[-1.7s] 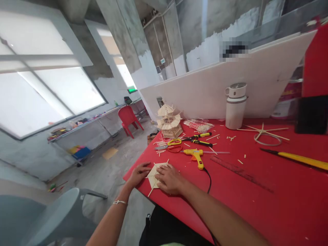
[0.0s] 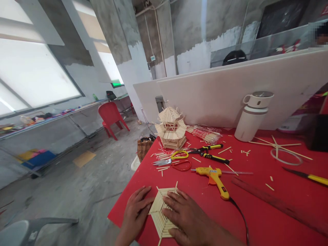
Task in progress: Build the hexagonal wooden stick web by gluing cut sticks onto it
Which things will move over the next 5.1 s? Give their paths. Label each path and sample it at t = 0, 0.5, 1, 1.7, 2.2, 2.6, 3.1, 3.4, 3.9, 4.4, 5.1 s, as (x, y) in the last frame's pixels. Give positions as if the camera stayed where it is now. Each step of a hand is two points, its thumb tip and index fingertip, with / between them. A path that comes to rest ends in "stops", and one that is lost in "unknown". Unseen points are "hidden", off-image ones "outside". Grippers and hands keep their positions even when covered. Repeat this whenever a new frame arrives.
hexagonal wooden stick web: (166, 211) (166, 211) (166, 211) (166, 211) (166, 211) (166, 211) (166, 211) (166, 211) (170, 212) (172, 212) (176, 212)
left hand: (150, 204)/(156, 198) (150, 204)/(155, 198) (149, 203)/(156, 197) (150, 203)/(155, 199) (150, 205)/(156, 200) (150, 205)/(156, 201) (150, 206)/(157, 201) (148, 205)/(155, 201) (148, 218)/(153, 213) (150, 201)/(156, 200) (155, 178)/(159, 179)
right hand: (172, 235)/(161, 213) (172, 236)/(162, 214) (172, 235)/(162, 213) (171, 235)/(162, 215) (171, 234)/(163, 215) (171, 233)/(162, 215) (171, 232)/(162, 216) (172, 232)/(163, 215) (174, 228)/(164, 210) (177, 210)/(172, 202) (183, 177)/(179, 173)

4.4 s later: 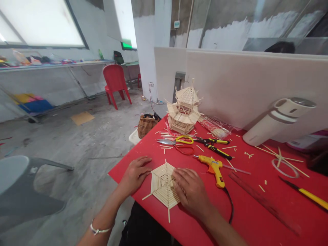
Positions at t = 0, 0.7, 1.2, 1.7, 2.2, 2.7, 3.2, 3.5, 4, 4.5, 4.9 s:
scissors with yellow and red handles: (176, 143) (176, 143) (176, 141) (178, 135) (178, 135) stops
thin wooden stick: hidden hidden hidden (167, 139) (167, 139) (156, 146) (148, 169) (149, 174) (149, 175) (147, 174) (147, 178)
left hand: (148, 170)/(153, 171) (158, 152)/(161, 154) (165, 145)/(166, 148) (167, 143)/(166, 145) (165, 143)/(166, 144) (152, 152)/(151, 158) (139, 174)/(141, 177) (142, 180)/(143, 185) (142, 180)/(144, 186) (140, 181)/(142, 181) (140, 184)/(142, 186)
right hand: (175, 184)/(170, 175) (186, 158)/(181, 154) (185, 146)/(181, 140) (185, 140)/(186, 138) (184, 143)/(184, 139) (184, 143)/(184, 137) (178, 193)/(175, 181) (176, 197)/(172, 186) (177, 197)/(172, 186) (178, 196)/(173, 187) (179, 196)/(173, 187)

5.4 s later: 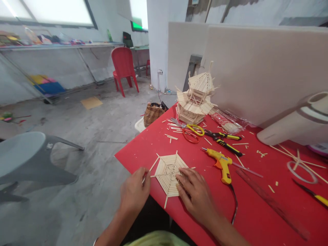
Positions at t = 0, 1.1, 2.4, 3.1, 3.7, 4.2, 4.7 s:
scissors with yellow and red handles: (186, 128) (186, 128) (164, 163) (138, 179) (159, 150) (199, 161) (172, 137)
thin wooden stick: (152, 168) (151, 159) (135, 163) (115, 176) (109, 181) (148, 163) (149, 164)
left hand: (147, 174)/(147, 175) (147, 168)/(148, 173) (136, 163)/(141, 164) (119, 173)/(123, 180) (122, 176)/(126, 177) (146, 163)/(154, 159) (149, 167)/(151, 171)
right hand: (180, 186)/(176, 176) (184, 173)/(180, 166) (164, 176)/(161, 161) (133, 197)/(136, 180) (152, 164)/(155, 151) (195, 168)/(197, 158) (168, 150)/(168, 141)

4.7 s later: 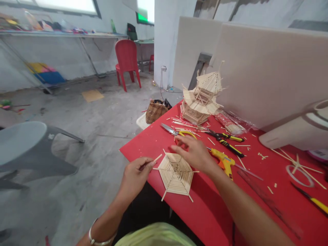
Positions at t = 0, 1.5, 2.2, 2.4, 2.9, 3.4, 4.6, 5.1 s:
left hand: (155, 162)/(156, 167) (153, 171)/(154, 169) stops
right hand: (173, 147)/(173, 139) (193, 166)/(189, 162) stops

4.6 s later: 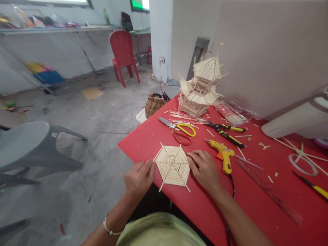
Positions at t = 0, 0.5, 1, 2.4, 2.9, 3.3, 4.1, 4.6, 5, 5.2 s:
black and yellow snips: (221, 131) (221, 131) (221, 131) (246, 129) (173, 147) (165, 149) (165, 151) (166, 153) (167, 154) (168, 155)
thin wooden stick: (157, 156) (157, 156) (154, 156) (167, 127) (157, 131) (157, 133) (158, 136) (157, 137) (160, 139) (161, 138)
left hand: (152, 164)/(153, 163) (152, 164)/(153, 163) (149, 163)/(151, 161) (160, 135)/(162, 135) (151, 141)/(153, 144) (148, 145)/(151, 149) (151, 149)/(153, 154) (152, 149)/(153, 162) (154, 153)/(154, 164) (156, 153)/(155, 164)
right hand: (189, 158)/(187, 154) (190, 158)/(186, 154) (189, 149)/(185, 142) (233, 133)/(232, 135) (179, 160)/(175, 134) (173, 161)/(169, 133) (172, 163)/(167, 144) (172, 164)/(165, 146) (173, 165)/(167, 144) (172, 166)/(168, 150)

